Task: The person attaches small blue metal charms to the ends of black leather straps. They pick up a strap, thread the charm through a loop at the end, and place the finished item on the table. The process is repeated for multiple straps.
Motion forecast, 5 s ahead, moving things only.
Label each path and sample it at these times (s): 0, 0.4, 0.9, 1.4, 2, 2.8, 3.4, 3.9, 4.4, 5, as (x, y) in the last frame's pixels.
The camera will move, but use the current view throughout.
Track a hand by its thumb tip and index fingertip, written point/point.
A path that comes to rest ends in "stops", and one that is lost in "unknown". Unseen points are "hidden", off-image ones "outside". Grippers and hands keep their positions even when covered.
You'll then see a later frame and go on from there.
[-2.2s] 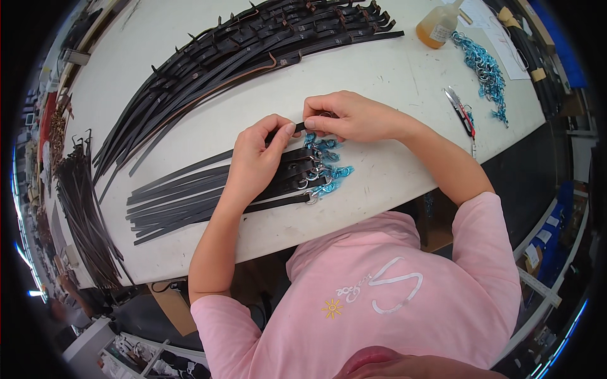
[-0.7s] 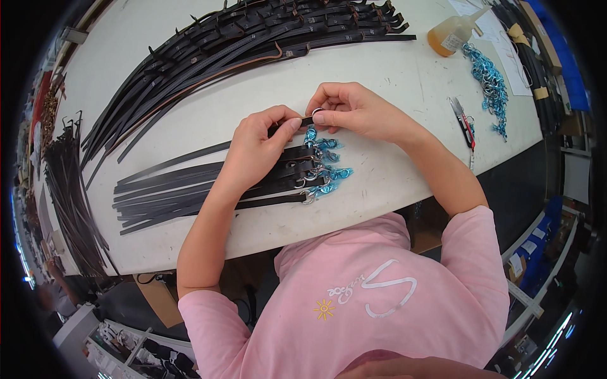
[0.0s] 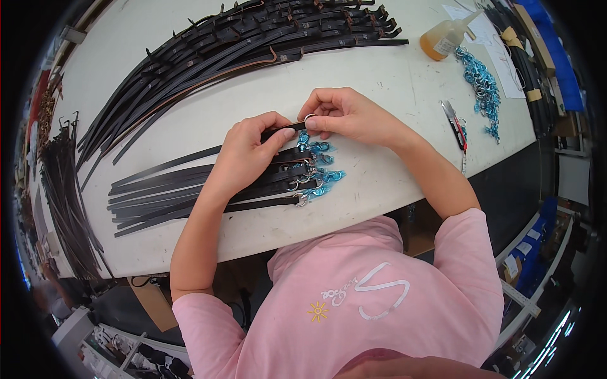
black leather strap with brown edge: (177, 96) (177, 96) (177, 96) (177, 96) (177, 96) (177, 96) (169, 124) (154, 155) (181, 154) (173, 150)
left hand: (289, 133)/(289, 133) (293, 133)/(290, 129) (289, 131)/(287, 122) (295, 145)/(293, 133) (292, 147)/(284, 134) (222, 96)/(216, 90) (225, 99)/(224, 95) (197, 125)/(204, 108) (262, 125)/(264, 111) (250, 121)/(251, 113)
right hand: (307, 123)/(303, 122) (308, 121)/(304, 120) (310, 119)/(305, 118) (308, 133)/(311, 141) (300, 138)/(307, 138) (483, 378)/outside (513, 336)/(504, 372) (382, 102)/(373, 68) (421, 180)/(400, 160) (487, 117)/(485, 107)

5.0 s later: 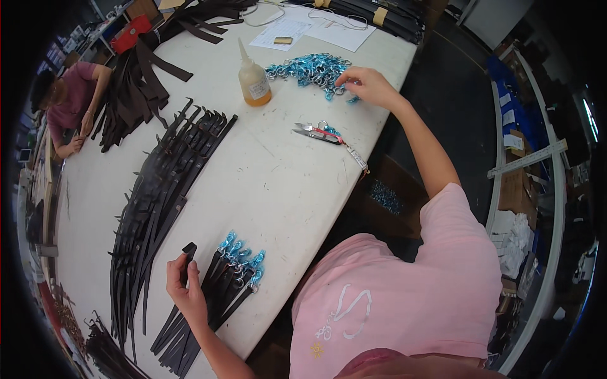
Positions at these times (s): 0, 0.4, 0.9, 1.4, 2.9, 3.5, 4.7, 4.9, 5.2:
black leather strap with brown edge: (177, 303) (174, 311) (178, 308) (160, 308) (183, 299) (184, 298) (180, 301) (180, 298) (177, 292)
blue metal swivel clasp: hidden hidden (343, 81) (232, 139) (211, 240) (209, 239) (215, 245) (214, 249) (210, 242)
left hand: (192, 261)/(189, 255) (194, 271)/(189, 262) (202, 268)/(196, 258) (177, 264)/(179, 260) (196, 244)/(210, 250) (204, 250)/(206, 249) (206, 253)/(208, 253) (208, 253)/(207, 252) (212, 256)/(205, 248)
right hand: (346, 89)/(337, 84) (347, 87)/(332, 80) (350, 82)/(334, 75) (241, 124)/(230, 122) (217, 247)/(204, 237) (210, 242)/(204, 238) (213, 239)/(204, 232) (209, 247)/(206, 245) (203, 239)/(200, 240)

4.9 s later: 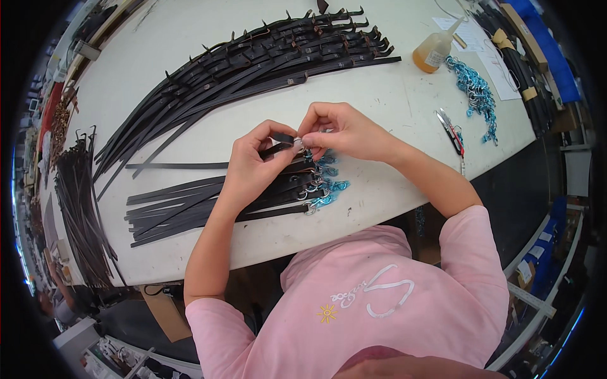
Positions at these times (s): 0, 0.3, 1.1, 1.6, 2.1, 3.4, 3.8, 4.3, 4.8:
black leather strap with brown edge: (213, 166) (215, 157) (210, 160) (190, 170) (188, 174) (208, 163) (213, 162) (220, 162) (221, 161)
blue metal swivel clasp: (303, 145) (310, 137) (300, 136) (270, 111) (270, 121) (304, 137) (310, 141) stops
left hand: (293, 144)/(292, 143) (293, 150)/(293, 138) (292, 149)/(290, 129) (260, 118)/(256, 99) (261, 127)/(257, 109) (290, 153)/(287, 129) (297, 159)/(293, 134) (299, 158)/(298, 134) (301, 154)/(300, 130)
right hand: (305, 140)/(297, 135) (315, 129)/(304, 127) (330, 126)/(319, 112) (366, 271)/(335, 257) (274, 288)/(250, 277) (310, 126)/(296, 133) (312, 144)/(302, 138) (309, 142)/(306, 145) (309, 137)/(308, 143)

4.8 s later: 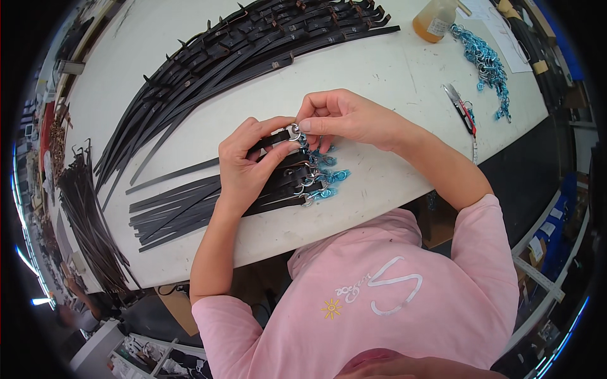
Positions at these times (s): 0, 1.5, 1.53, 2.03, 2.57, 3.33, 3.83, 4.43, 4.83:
black leather strap with brown edge: (209, 164) (206, 163) (207, 162) (207, 164) (206, 177) (214, 166) (213, 162) stops
blue metal swivel clasp: (300, 133) (319, 130) (320, 130) (321, 131) (320, 140) (325, 132) (325, 128) (321, 134) (332, 135)
left hand: (295, 145)/(290, 120) (356, 235)/(334, 229) (359, 237)/(340, 231) (277, 137)/(277, 123) (262, 114)/(260, 118) (287, 117)/(289, 116) (291, 138)/(289, 125) stops

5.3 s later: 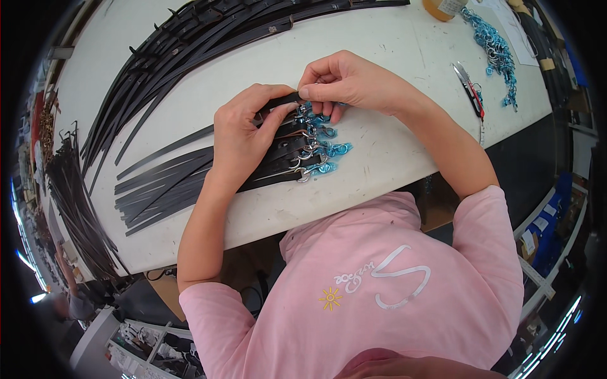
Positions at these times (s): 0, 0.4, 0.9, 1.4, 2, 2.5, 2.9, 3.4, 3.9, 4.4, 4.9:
blue metal swivel clasp: (327, 103) (318, 95) (332, 99) (331, 101) (321, 95) (319, 90) (318, 89) (330, 98) (336, 97) (337, 96) (331, 96)
left hand: (289, 106)/(289, 93) (294, 106)/(290, 89) (291, 105)/(288, 95) (291, 110)/(289, 97) (292, 110)/(291, 97) (284, 102)/(287, 105) stops
right hand: (299, 95)/(301, 102) (298, 95)/(302, 102) (305, 90)/(300, 100) (315, 94)/(302, 97) (305, 101)/(308, 105) (305, 97)/(309, 103) (305, 97)/(308, 101) (306, 96)/(310, 101) stops

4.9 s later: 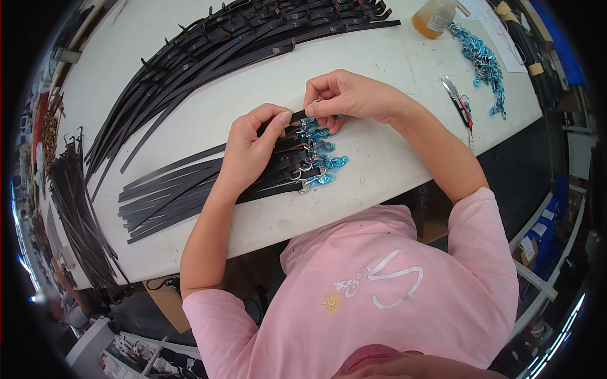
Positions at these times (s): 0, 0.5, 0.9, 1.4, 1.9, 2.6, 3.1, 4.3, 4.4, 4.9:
black leather strap with brown edge: (213, 151) (214, 148) (211, 153) (209, 154) (214, 152) (215, 144) (219, 123) (223, 134) stops
blue metal swivel clasp: (329, 113) (331, 115) (328, 119) (327, 119) (319, 109) (317, 108) (328, 89) (330, 94) stops
left hand: (289, 115)/(291, 122) (299, 125)/(295, 112) (300, 127)/(294, 117) (300, 125)/(296, 116) (301, 128)/(296, 117) (294, 124)/(293, 115) (308, 102)/(305, 92) (307, 111)/(305, 100) (305, 111)/(302, 101) (307, 111)/(301, 104)
right hand: (307, 113)/(313, 117) (305, 111)/(309, 118) (310, 112)/(310, 120) (309, 113)/(313, 119) (305, 117)/(311, 122) (310, 116)/(309, 116) (321, 93)/(321, 96) (321, 99)/(322, 105) stops

